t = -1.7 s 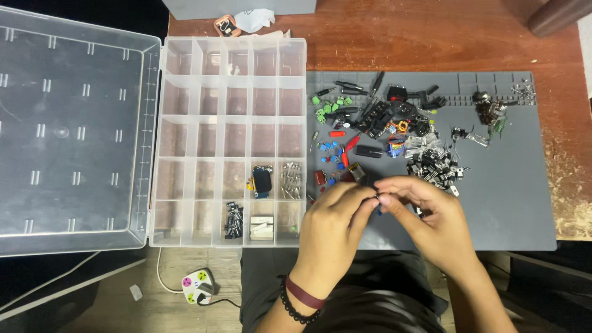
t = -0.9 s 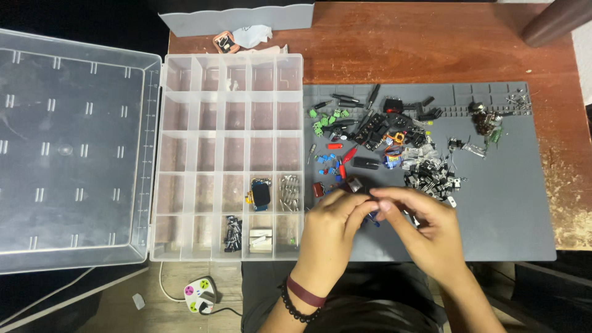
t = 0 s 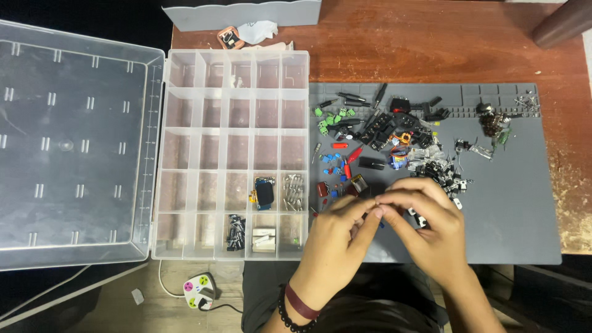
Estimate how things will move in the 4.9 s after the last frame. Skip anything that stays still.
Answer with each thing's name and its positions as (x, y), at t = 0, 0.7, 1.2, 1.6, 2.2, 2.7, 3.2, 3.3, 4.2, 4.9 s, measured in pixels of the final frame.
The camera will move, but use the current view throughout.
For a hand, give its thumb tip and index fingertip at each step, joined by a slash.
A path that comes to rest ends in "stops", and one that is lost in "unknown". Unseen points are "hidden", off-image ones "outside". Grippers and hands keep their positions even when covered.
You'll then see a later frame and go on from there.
small black capacitor with wire leads: (377, 204) (368, 204) (250, 214) (233, 219) hidden hidden hidden hidden hidden hidden
left hand: (379, 213)/(385, 199) (362, 215)/(366, 202) (252, 225)/(247, 216) (234, 227)/(230, 224) (302, 226)/(296, 218) (322, 228)/(318, 220) (369, 214)/(376, 193) (371, 210)/(380, 204) (351, 208)/(365, 206) (357, 212)/(372, 225)
right hand: (380, 207)/(378, 200) (370, 211)/(375, 213) (396, 199)/(403, 199) (494, 157)/(502, 162) (461, 161)/(470, 158) (468, 162)/(469, 162) (383, 209)/(380, 209) (380, 212)/(378, 212) (372, 232)/(368, 210) (379, 225)/(377, 223)

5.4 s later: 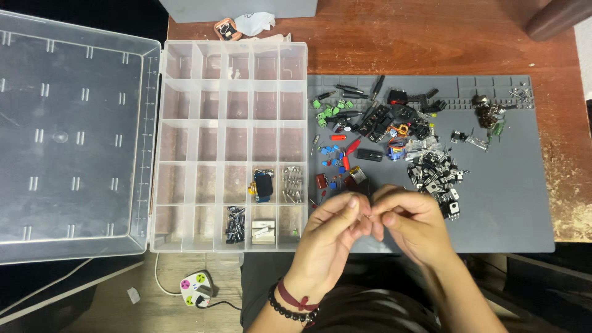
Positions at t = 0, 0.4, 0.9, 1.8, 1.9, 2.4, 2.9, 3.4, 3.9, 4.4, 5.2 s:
small black capacitor with long wire leads: (364, 209) (373, 216) (373, 210) (372, 208) (370, 208) (370, 207) (376, 203) (386, 213) (380, 205) (379, 217) (379, 208)
left hand: (356, 203)/(369, 213) (366, 219)/(385, 222) (366, 211)/(379, 221) (365, 208)/(379, 209) (363, 208)/(376, 209) (356, 204)/(365, 207) (368, 214)/(375, 211) (379, 216)/(387, 216) (376, 214)/(380, 206) (385, 220)/(387, 204) (377, 212)/(377, 203)
right hand: (385, 221)/(372, 211) (398, 209)/(393, 224) (396, 207)/(387, 225) (384, 202)/(385, 214) (381, 204)/(378, 208) (384, 210)/(373, 200) (381, 205)/(376, 206) (389, 202)/(385, 210) (383, 209)/(377, 207) (387, 214)/(378, 215) (384, 212)/(383, 223)

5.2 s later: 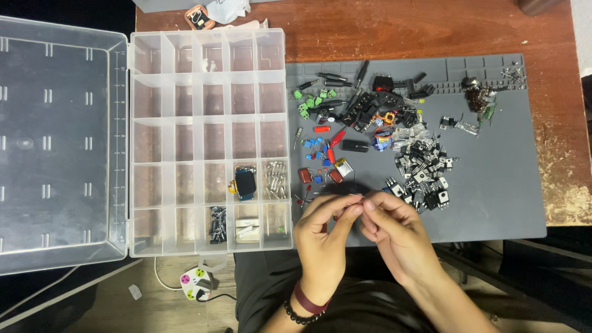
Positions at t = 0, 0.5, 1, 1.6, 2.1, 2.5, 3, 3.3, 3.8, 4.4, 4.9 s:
small black capacitor with long wire leads: (362, 202) (369, 204) (358, 207) (296, 211) (212, 218) hidden hidden hidden hidden hidden hidden
small black capacitor with wire leads: hidden hidden hidden hidden hidden hidden hidden (454, 126) (361, 179) (354, 187) (343, 206)
left hand: (359, 206)/(358, 197) (363, 211)/(364, 208) (349, 208)/(343, 202) (284, 214)/(289, 216) (208, 226)/(205, 218) (200, 212)/(198, 207) (260, 208)/(261, 199) (284, 208)/(286, 200) (355, 201)/(357, 175) (352, 194)/(350, 175) (344, 205)/(350, 208)
right hand: (367, 205)/(367, 217) (374, 210)/(373, 224) (367, 208)/(368, 219) (346, 212)/(337, 204) (407, 184)/(405, 178) (483, 152)/(484, 150) (451, 133)/(454, 114) (453, 130)/(462, 127) (366, 182)/(368, 178) (371, 201)/(361, 179) (348, 216)/(348, 201)

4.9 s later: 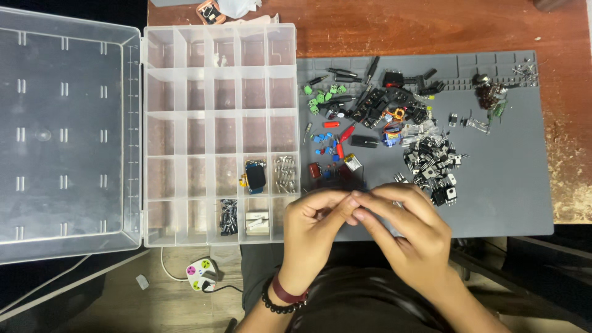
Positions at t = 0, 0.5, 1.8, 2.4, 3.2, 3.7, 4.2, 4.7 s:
small black capacitor with wire leads: hidden hidden (470, 125) (463, 128) (467, 132) (371, 187) (364, 192) (358, 204)
left hand: (354, 199)/(361, 202) (348, 202)/(349, 202) (224, 229)/(216, 215) (224, 224)/(223, 212) (280, 215)/(284, 200) (364, 205)/(370, 189) (352, 201)/(357, 189) (352, 211)/(354, 215)
right hand: (359, 211)/(359, 195) (355, 207)/(353, 199) (475, 135)/(479, 122) (464, 133)/(467, 123) (471, 134)/(482, 127) (380, 193)/(379, 185) (373, 198)/(374, 191) (363, 209)/(362, 207)

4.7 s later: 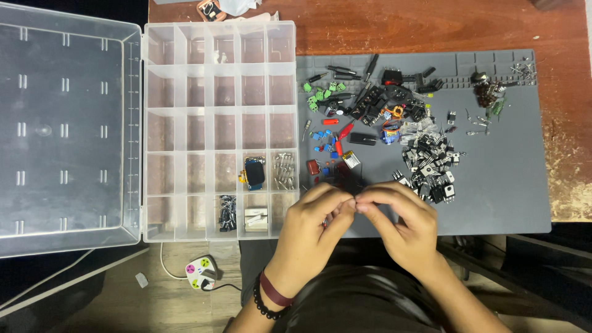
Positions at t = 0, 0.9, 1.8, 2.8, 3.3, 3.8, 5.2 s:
small black capacitor with wire leads: (356, 200) (231, 205) hidden hidden hidden hidden hidden
small black capacitor with wire leads: hidden hidden hidden (361, 190) (369, 196) (370, 192) (382, 171)
left hand: (350, 206)/(352, 211) (235, 214)/(234, 210) (225, 203)/(220, 200) (353, 200)/(356, 191) (353, 197)/(358, 202) (365, 193)/(370, 190) (376, 174)/(383, 168)
right hand: (361, 205)/(360, 203) (421, 152)/(419, 158) (457, 140)/(458, 137) (361, 197)/(364, 194) (367, 208)/(366, 194) (372, 191)/(372, 188) (386, 172)/(381, 169)

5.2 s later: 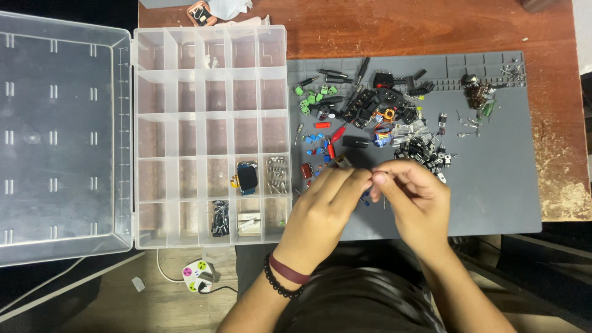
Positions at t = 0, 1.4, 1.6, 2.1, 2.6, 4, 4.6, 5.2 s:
small black capacitor with wire leads: (373, 175) (351, 150) (354, 155) (355, 169) (357, 170) (231, 207) (221, 212) hidden
left hand: (367, 179)/(373, 172) (351, 150)/(352, 144) (352, 155)/(354, 147) (352, 168)/(353, 167) (354, 168)/(349, 173) (232, 218)/(227, 209) (220, 227)/(213, 216) (249, 218)/(237, 205)
right hand: (377, 176)/(373, 173) (350, 152)/(348, 150) (355, 158)/(346, 156) (357, 170)/(353, 168) (365, 170)/(359, 171) (446, 132)/(450, 134) (433, 124)/(426, 116) (445, 127)/(446, 122)

